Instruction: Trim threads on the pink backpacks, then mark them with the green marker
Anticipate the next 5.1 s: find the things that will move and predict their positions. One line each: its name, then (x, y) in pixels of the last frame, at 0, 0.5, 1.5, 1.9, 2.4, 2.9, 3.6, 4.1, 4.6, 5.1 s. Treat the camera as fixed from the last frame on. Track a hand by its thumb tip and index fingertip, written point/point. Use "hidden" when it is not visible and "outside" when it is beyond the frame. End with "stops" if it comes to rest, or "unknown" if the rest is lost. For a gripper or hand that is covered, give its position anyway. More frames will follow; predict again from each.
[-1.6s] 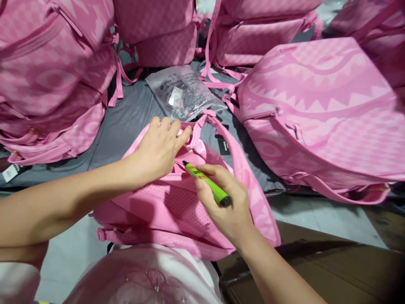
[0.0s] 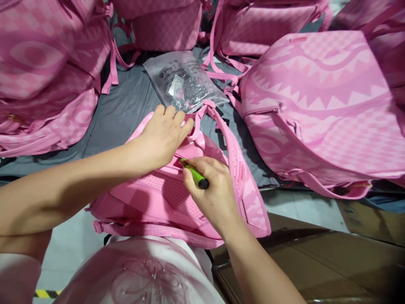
pink backpack: (180, 187) (180, 188) (180, 188) (184, 197) (145, 180) (170, 194) (187, 195) (192, 191) (191, 189) (188, 187)
green marker: (194, 173) (193, 172) (188, 170) (192, 173) hidden hidden (180, 169) (172, 169) (173, 166) (171, 165)
left hand: (179, 145)/(190, 124) (179, 144)/(189, 125) (181, 142)/(188, 123) (181, 134)/(186, 125) (155, 138)/(178, 112) (149, 142)/(177, 119) (148, 141)/(176, 115) (144, 142)/(173, 110) stops

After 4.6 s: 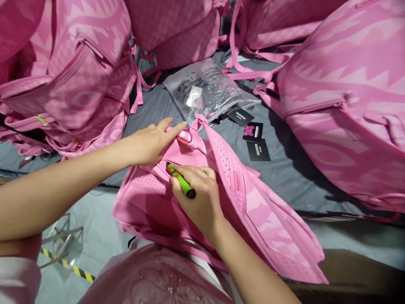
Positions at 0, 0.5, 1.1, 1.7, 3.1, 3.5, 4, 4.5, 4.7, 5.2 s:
pink backpack: (206, 207) (202, 204) (198, 199) (188, 203) (180, 205) (174, 209) (172, 216) (166, 219) (165, 218) (170, 219)
green marker: (181, 181) (180, 179) (173, 176) (186, 179) hidden (269, 144) (181, 178) (169, 174) (153, 164) (158, 166)
black and pink tag card: (258, 150) (258, 150) (258, 150) (258, 150) (241, 145) (227, 141) hidden hidden hidden hidden
left hand: (157, 154)/(184, 124) (158, 153)/(185, 125) (158, 151)/(184, 125) (156, 151)/(181, 125) (155, 153)/(180, 127) (159, 157)/(164, 120) (144, 182)/(135, 150) (144, 183)/(138, 153) (143, 183)/(136, 154) (143, 182)/(132, 154)
right hand: (171, 176)/(165, 169) (170, 175)/(165, 169) (167, 175)/(162, 168) (181, 178)/(172, 174) (254, 148)/(251, 149) (242, 138)/(242, 141) (182, 179)/(177, 178) (163, 177)/(163, 174) (145, 172)/(143, 175) (150, 171)/(148, 166)

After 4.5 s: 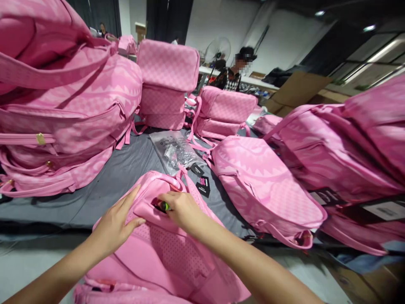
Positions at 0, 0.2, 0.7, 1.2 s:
pink backpack: (161, 249) (163, 246) (166, 246) (169, 243)
green marker: (163, 206) (155, 196) (158, 198) hidden
left hand: (142, 213)/(141, 185) (140, 214)/(140, 185) (140, 213)/(140, 185) (139, 213)/(133, 188)
right hand: (158, 208)/(157, 206) (147, 202)/(145, 205) (150, 202)/(148, 198) (166, 208)/(163, 207)

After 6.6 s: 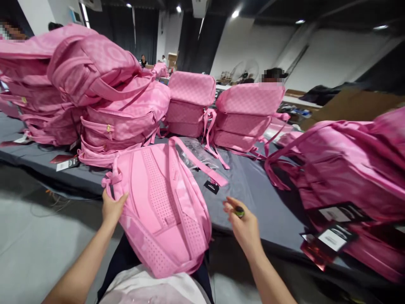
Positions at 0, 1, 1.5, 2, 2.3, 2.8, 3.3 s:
pink backpack: (161, 207) (166, 194) (169, 197) (174, 200) (171, 200) (165, 193) (161, 189)
green marker: (235, 209) hidden hidden hidden (220, 197) (211, 188) (206, 184)
left hand: (126, 192)/(108, 187) (171, 227)/(173, 214) (196, 188)/(191, 182) (178, 177)/(172, 170) (184, 189)/(180, 180) (185, 187)/(184, 185) (185, 185)/(183, 185)

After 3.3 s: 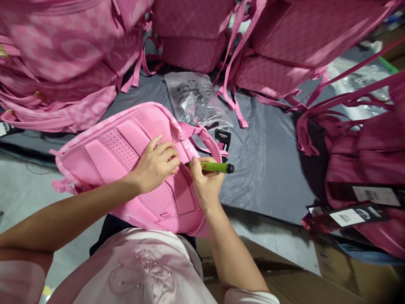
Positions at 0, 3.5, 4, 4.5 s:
pink backpack: (139, 173) (134, 201) (145, 193) (164, 197)
green marker: (211, 167) hidden hidden (192, 196)
left hand: (177, 165)/(175, 165) (203, 285)/(193, 231) (171, 167)/(188, 132) (170, 170)/(196, 133)

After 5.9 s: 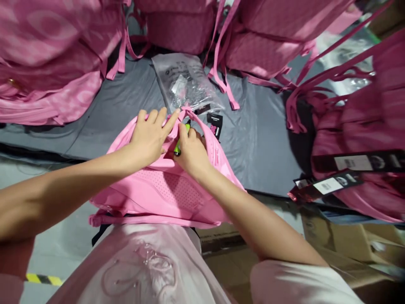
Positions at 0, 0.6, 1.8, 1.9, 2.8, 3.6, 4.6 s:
pink backpack: (168, 182) (173, 175) (167, 176) (167, 175) (170, 176) (178, 182) (184, 183)
green marker: (182, 139) (186, 139) (180, 160) (175, 160) (177, 160) (178, 161) (167, 161)
left hand: (174, 144)/(179, 108) (168, 141)/(180, 111) (162, 140)/(173, 115) (162, 140)/(173, 115) (163, 139)/(175, 116) (150, 143)/(165, 114) (136, 143)/(157, 110)
right hand: (174, 150)/(178, 124) (179, 150)/(180, 122) (170, 160)/(166, 157) (169, 160)/(166, 155) (170, 157)/(164, 154) (170, 157)/(164, 153) (156, 158)/(153, 151)

